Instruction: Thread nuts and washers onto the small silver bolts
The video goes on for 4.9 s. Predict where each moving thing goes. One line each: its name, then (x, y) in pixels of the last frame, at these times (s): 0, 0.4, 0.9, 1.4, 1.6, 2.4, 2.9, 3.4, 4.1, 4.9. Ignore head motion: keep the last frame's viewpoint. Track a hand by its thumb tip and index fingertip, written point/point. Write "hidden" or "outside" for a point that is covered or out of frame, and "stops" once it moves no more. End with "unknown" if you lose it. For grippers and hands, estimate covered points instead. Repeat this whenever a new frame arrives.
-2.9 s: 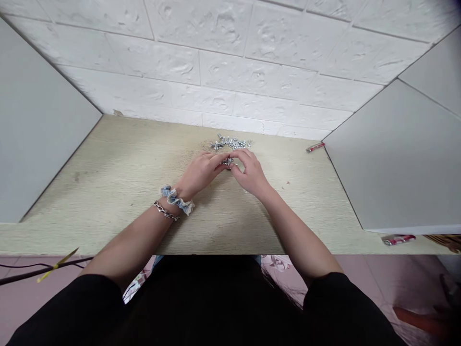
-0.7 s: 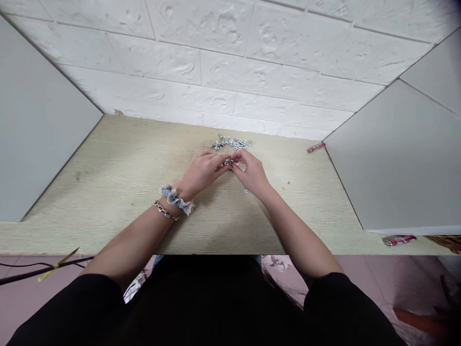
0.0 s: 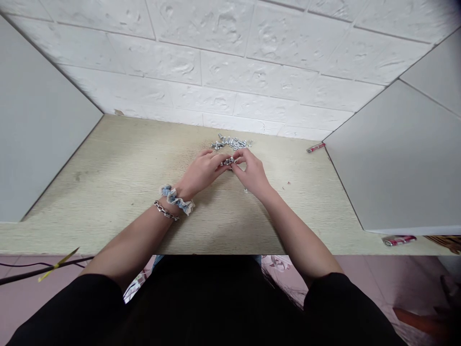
right hand: (233, 164)/(232, 160) (234, 165)/(231, 167) (232, 156)/(236, 170) (231, 158)/(231, 165) (231, 162)/(230, 161) (233, 162)/(235, 161) (242, 153)/(241, 157) (238, 149)/(235, 176) (233, 153)/(234, 169) (230, 164)/(232, 160)

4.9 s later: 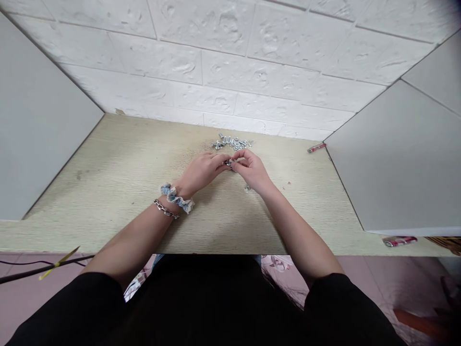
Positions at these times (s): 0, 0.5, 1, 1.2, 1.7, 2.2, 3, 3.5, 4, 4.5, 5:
silver hex nut: hidden hidden hidden hidden hidden hidden (233, 161) (232, 168) (232, 176) stops
left hand: (230, 167)/(230, 161) (230, 166)/(230, 160) (230, 165)/(230, 159) (230, 166)/(230, 159) (231, 170)/(233, 163) (231, 167)/(231, 160) (229, 165)/(229, 159) (230, 166)/(228, 159) (229, 164)/(229, 155) (231, 166)/(234, 157) (219, 156)/(218, 153)
right hand: (231, 163)/(233, 160) (230, 165)/(233, 159) (236, 150)/(238, 170) (237, 149)/(238, 175) (232, 153)/(235, 164) (232, 163)/(236, 155) (231, 169)/(230, 165) (232, 176)/(229, 174) (235, 162)/(232, 168) (229, 163)/(227, 155) (224, 178)/(222, 176)

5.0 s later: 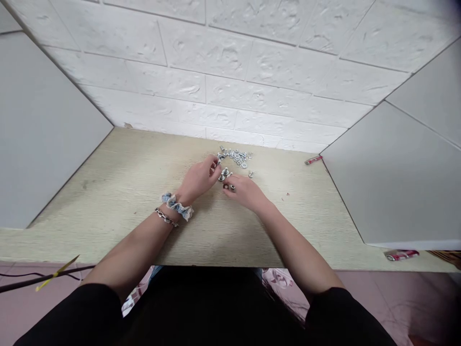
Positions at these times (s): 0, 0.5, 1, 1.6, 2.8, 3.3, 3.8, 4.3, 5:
small silver bolt: hidden hidden hidden hidden (227, 178) (231, 175) (240, 175) (244, 187) hidden
silver hex nut: hidden hidden hidden hidden hidden hidden (220, 175) (210, 173) (210, 173)
left hand: (220, 168)/(220, 165) (222, 173)/(219, 176) (216, 183)/(216, 186) (221, 183)/(216, 187) (233, 185)/(234, 180) (229, 181)/(235, 171) (224, 178)/(230, 170) (203, 170)/(200, 175) (202, 175)/(201, 176)
right hand: (225, 189)/(223, 187) (220, 191)/(218, 190) (250, 167)/(246, 168) (245, 202)/(247, 194) (232, 179)/(229, 171) (233, 182)/(232, 170) (242, 172)/(238, 170) (244, 183)/(246, 191) (239, 182)/(243, 184)

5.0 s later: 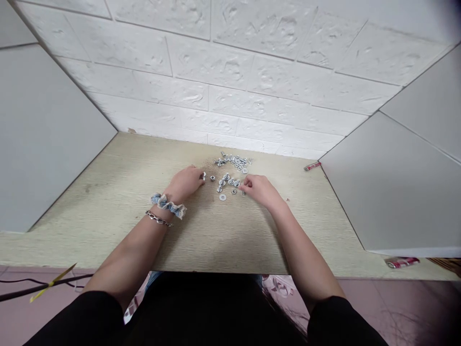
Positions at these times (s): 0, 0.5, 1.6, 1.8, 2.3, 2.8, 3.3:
silver hex nut: (212, 178) (212, 178) (218, 188) stops
bunch of silver bolts: (227, 180) (227, 180) (227, 180) (227, 180) (218, 169) stops
left hand: (203, 180)/(202, 180) (203, 174)/(204, 174) (225, 178)/(224, 183) (223, 171)/(223, 176) (216, 160)/(220, 167) (223, 167)/(227, 166) (215, 161)/(221, 162)
right hand: (240, 188)/(244, 189) (249, 189)/(251, 194) (252, 182)/(253, 185) (251, 180)/(252, 181) (246, 178)/(247, 176) (231, 184)/(227, 183) (229, 184)/(223, 181)

